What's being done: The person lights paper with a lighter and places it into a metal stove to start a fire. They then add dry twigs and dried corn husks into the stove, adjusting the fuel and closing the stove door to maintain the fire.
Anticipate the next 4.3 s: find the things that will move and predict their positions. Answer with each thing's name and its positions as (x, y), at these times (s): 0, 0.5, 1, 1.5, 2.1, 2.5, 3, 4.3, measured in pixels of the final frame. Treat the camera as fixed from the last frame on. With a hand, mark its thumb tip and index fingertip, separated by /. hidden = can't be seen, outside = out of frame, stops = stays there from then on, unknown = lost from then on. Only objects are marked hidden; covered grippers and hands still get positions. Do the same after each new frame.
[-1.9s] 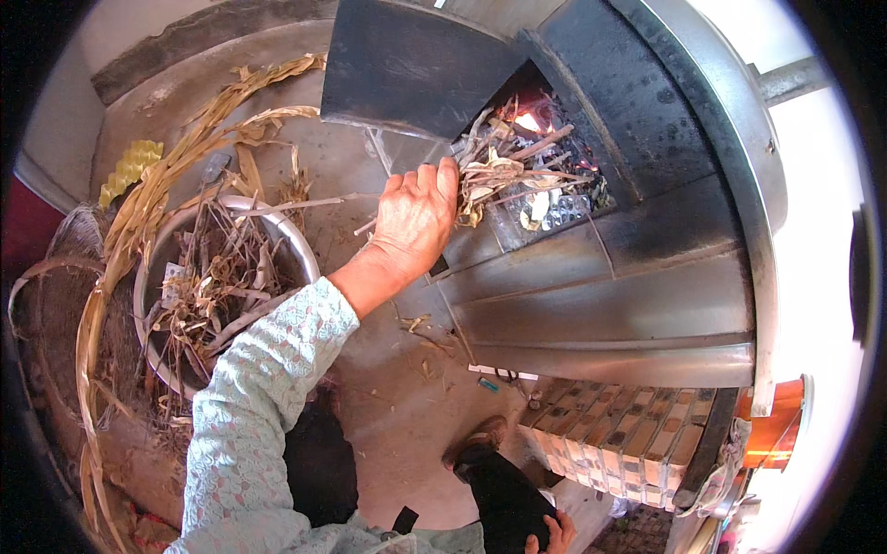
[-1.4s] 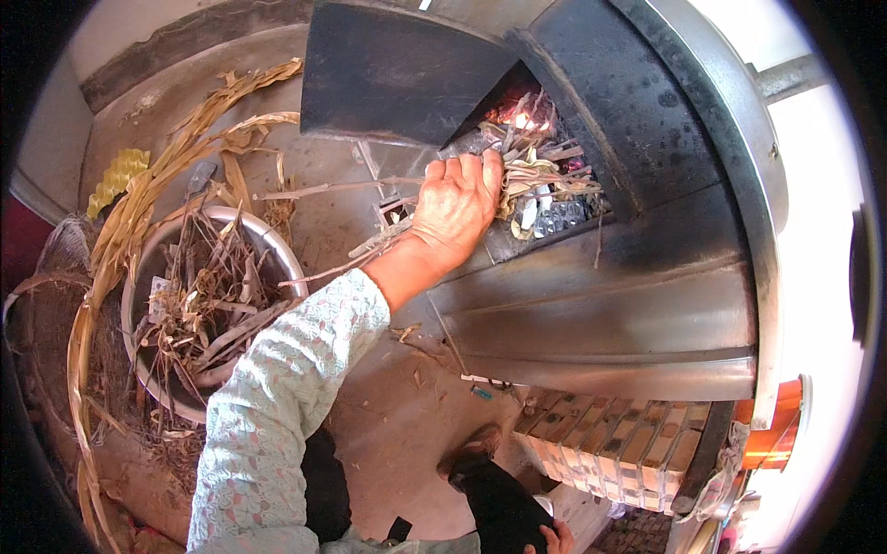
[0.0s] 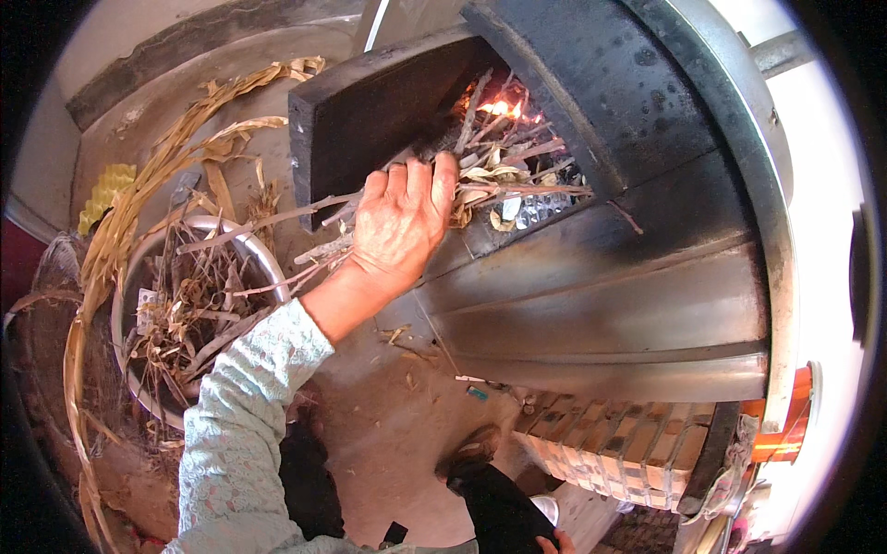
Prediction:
bundle of dry twigs and corn husks: (457, 187) (492, 179) (475, 212) (460, 229) (444, 236) (449, 225) (470, 196) (500, 166)
left hand: (433, 196)/(443, 156) (472, 182)/(483, 143) (453, 224)/(463, 181) (439, 254)/(447, 214) (413, 256)/(420, 222) (423, 247)/(424, 209) (446, 206)/(452, 165) (532, 165)/(540, 133)

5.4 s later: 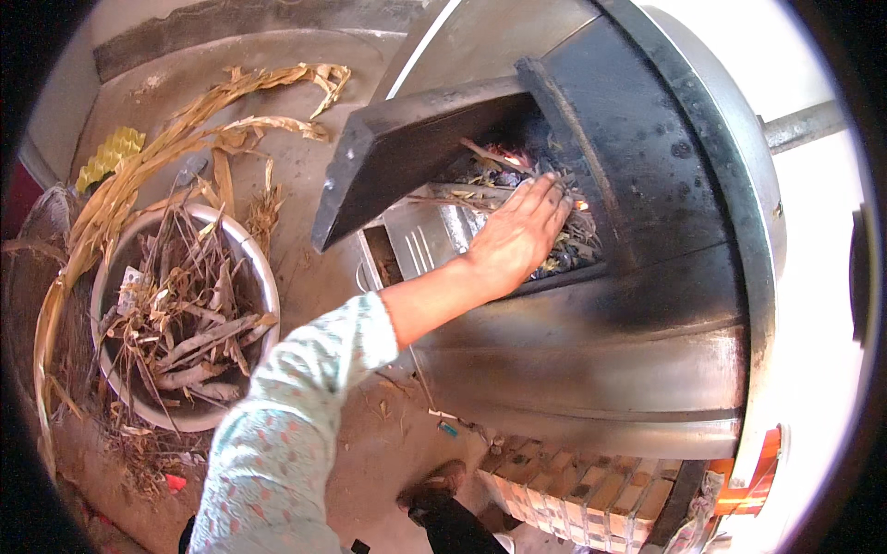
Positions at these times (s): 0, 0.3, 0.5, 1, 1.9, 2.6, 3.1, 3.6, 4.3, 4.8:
bundle of dry twigs and corn husks: (516, 201) (519, 211) (519, 211) (519, 211) (517, 204) (532, 210) (554, 217) (549, 222) (537, 218) (537, 218)
metal stove door: (416, 145) (416, 145) (397, 152) (401, 136) stops
left hand: (545, 237)/(564, 201) (441, 308)/(435, 284) (407, 262)/(389, 225) (409, 238)/(396, 198) (419, 225)/(430, 178) (461, 215)/(469, 188) (530, 201)/(530, 161) (557, 214)/(559, 208) (357, 287)/(357, 273) (471, 273)/(459, 257)

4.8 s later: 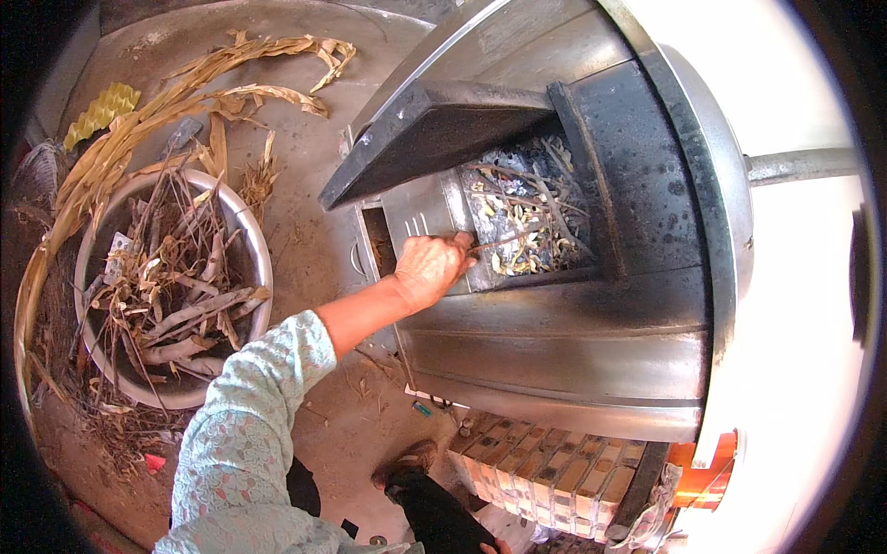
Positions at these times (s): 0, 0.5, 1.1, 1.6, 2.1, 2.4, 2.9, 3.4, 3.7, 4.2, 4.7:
metal stove door: (432, 134) (432, 134) (432, 134) (432, 134) (432, 134) (432, 134) (432, 134) (445, 136) (474, 179) (518, 190) (518, 198)
left hand: (471, 263)/(460, 247) (495, 267)/(491, 258) (521, 249)/(522, 220) (530, 260)/(525, 254) (548, 259)/(544, 264) (539, 261)/(538, 255) (433, 292)/(450, 281) (382, 111)/(393, 109) (421, 182)/(418, 194) (530, 263)/(517, 260) (500, 366)/(493, 338)

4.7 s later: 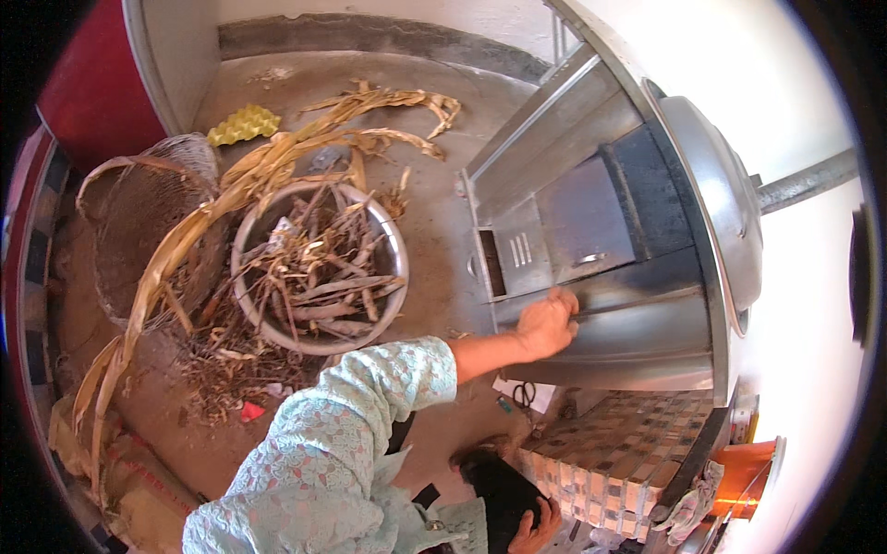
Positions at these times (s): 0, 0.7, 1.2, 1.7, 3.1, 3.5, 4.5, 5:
left hand: (573, 328)/(569, 309) (514, 418)/(519, 401) (496, 424)/(505, 410) (473, 440)/(484, 428) (459, 437)/(468, 425) (462, 438)/(468, 426) (462, 439)/(474, 423) (465, 440)/(477, 422)
right hand: (530, 510)/(544, 498) (521, 499)/(538, 489) (476, 454)/(522, 424) (471, 447)/(512, 424) (463, 450)/(500, 423) stops

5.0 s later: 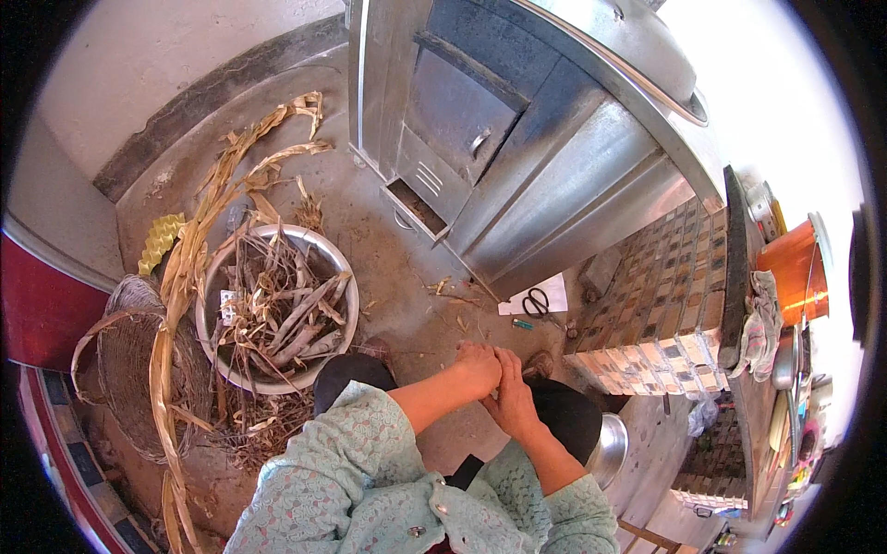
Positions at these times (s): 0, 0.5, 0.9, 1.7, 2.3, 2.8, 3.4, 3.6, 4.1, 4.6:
left hand: (482, 385)/(486, 361) (481, 382)/(486, 360) (483, 381)/(487, 360) (481, 383)/(488, 357) (483, 382)/(488, 356) (481, 383)/(488, 355) (489, 381)/(495, 355) (496, 387)/(508, 354) (524, 345)/(539, 311) (521, 370)/(526, 339)
right hand: (481, 393)/(501, 347) (481, 393)/(501, 348) (480, 393)/(501, 347) (480, 393)/(501, 346) (481, 392)/(501, 346) (482, 392)/(501, 347) (486, 393)/(505, 347) (508, 386)/(511, 347) (446, 350)/(440, 333) (469, 263)/(469, 219)

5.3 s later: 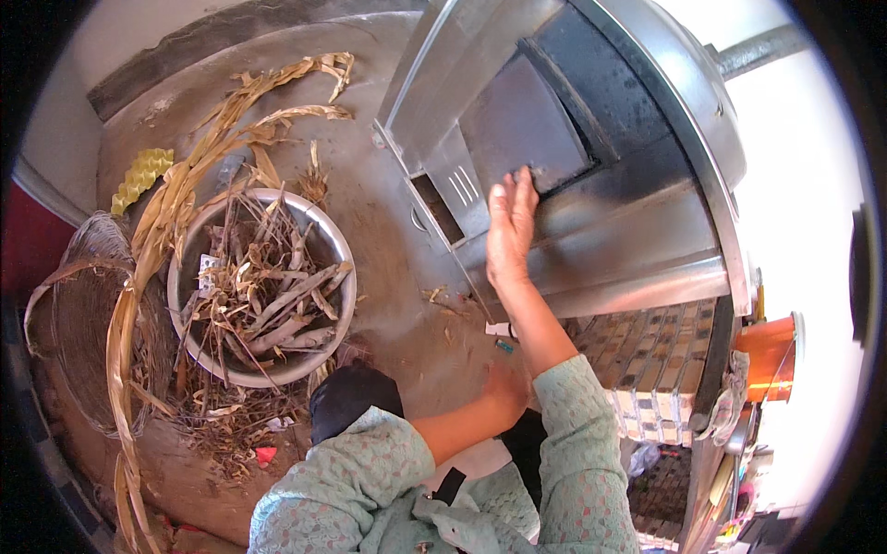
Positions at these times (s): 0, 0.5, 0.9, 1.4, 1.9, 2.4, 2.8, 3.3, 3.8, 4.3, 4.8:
metal stove door: (524, 127) (510, 121) (499, 122) (498, 123) (497, 127) (496, 122) (427, 80) stops
left hand: (516, 398)/(517, 384) (526, 395)/(530, 372) (548, 407)/(558, 385) (528, 363)/(566, 356) (551, 410)/(550, 376) (530, 353)/(551, 357) (496, 409)/(497, 388) (495, 418)/(497, 397) (500, 408)/(505, 385) (507, 409)/(514, 383) (512, 408)/(519, 379)
right hand: (494, 189)/(524, 168) (447, 180)/(483, 156) (416, 174)/(463, 147) (405, 177)/(460, 144) (419, 183)/(473, 151) (399, 180)/(453, 141) (460, 257)/(454, 229) (501, 371)/(500, 363) (567, 384)/(569, 373) (591, 416)/(588, 411) (596, 419)/(592, 415)

